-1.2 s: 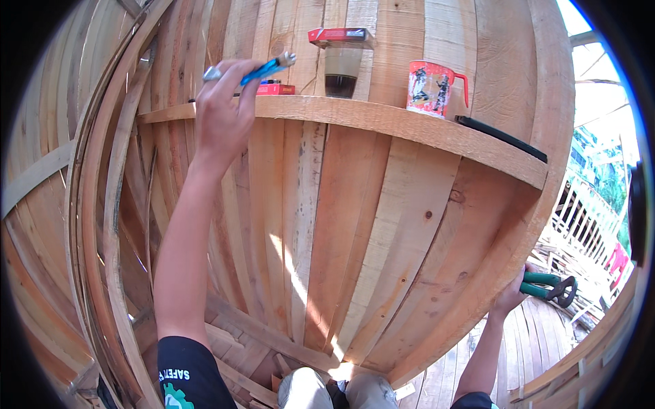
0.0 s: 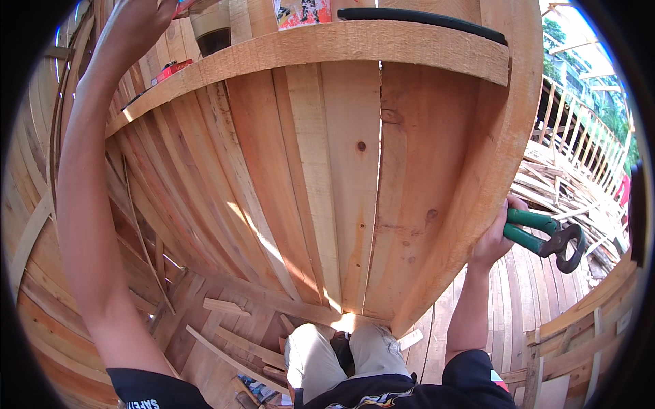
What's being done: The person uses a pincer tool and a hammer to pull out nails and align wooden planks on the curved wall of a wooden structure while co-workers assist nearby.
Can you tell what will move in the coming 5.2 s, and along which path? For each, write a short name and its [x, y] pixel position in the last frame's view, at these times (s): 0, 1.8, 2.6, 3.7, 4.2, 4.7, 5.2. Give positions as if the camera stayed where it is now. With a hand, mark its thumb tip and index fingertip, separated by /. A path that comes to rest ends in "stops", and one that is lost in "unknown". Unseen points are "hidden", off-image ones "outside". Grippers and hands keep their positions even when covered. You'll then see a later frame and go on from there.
green-handled pincers: [545, 235] [544, 170] [537, 168] [559, 190] hidden hidden hidden
small blue lighter-like tool: [184, 5] hidden outside stops
long pale plank with wavy bark edge: [61, 213] [61, 213] [61, 213] [86, 289] [93, 313] [94, 320] [75, 316]
left hand: outside [284, 373]/[277, 371] [298, 389]/[295, 384] [143, 321]/[133, 318] [149, 326]/[132, 324] [148, 331]/[136, 328] [133, 342]/[130, 340]
right hand: [502, 200]/[498, 195] [523, 163]/[521, 164] [506, 187]/[504, 185] [504, 201]/[505, 196] [499, 188]/[499, 183] [502, 185]/[503, 179] [504, 192]/[505, 184]

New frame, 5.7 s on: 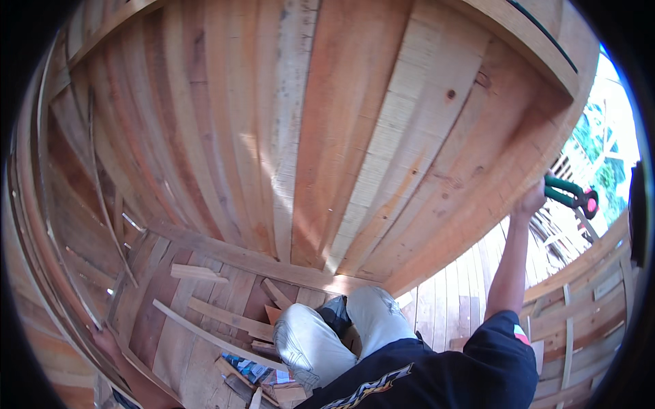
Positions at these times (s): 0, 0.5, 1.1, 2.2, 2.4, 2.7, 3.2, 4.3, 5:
green-handled pincers: [569, 194] [575, 199] [579, 204] [562, 189] [564, 191] [563, 191] hidden hidden [473, 174]
long pale plank with wavy bark edge: [49, 240] [60, 212] [62, 210] [67, 215] [73, 211] [77, 204] [73, 222] [105, 276] [105, 276]
left hand: [101, 323]/[93, 317] [105, 309]/[96, 306] [102, 293]/[92, 291] [113, 295]/[91, 302] [121, 293]/[99, 299] [128, 290]/[103, 294] [108, 274]/[84, 283] [195, 328]/[177, 331] [194, 342]/[180, 343]
right hand: [540, 171]/[539, 165] [545, 173]/[546, 168] [548, 178]/[550, 172] [459, 199]/[457, 195] [447, 202]/[444, 199] [434, 206]/[432, 204] [424, 207]/[423, 207] [426, 212]/[424, 217] [465, 167]/[476, 173]

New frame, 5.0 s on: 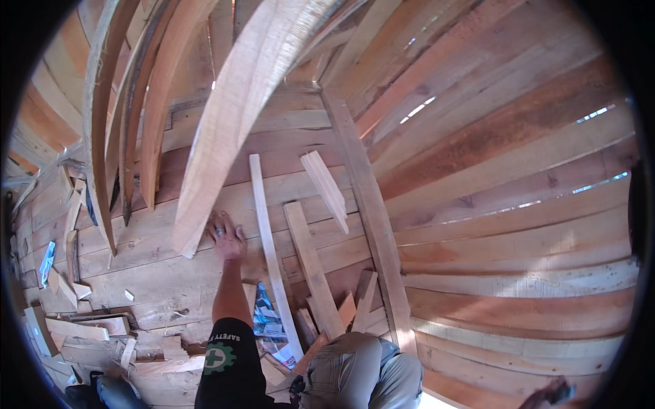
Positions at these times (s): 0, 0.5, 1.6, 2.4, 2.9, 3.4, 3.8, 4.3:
green-handled pincers: [560, 392] [375, 90] [391, 25] [463, 255] [427, 351] [461, 402] [549, 385] [565, 368]
short thin plank with dark edge: [330, 29] hidden [358, 70] [481, 174] [491, 136] [407, 189] [533, 251] [536, 347]
left hand: [234, 231]/[218, 216] [240, 232]/[222, 217] [240, 234]/[223, 219] [239, 241]/[227, 223] [404, 355]/[412, 329] [419, 351]/[429, 333] [432, 353]/[436, 344] [483, 368]/[488, 332]
right hand: [564, 386]/[559, 391] [356, 90]/[356, 91] [373, 29]/[373, 28] [461, 276]/[460, 263] [445, 359]/[450, 347] [468, 399]/[485, 393] [528, 397]/[546, 384] [549, 381]/[553, 370]

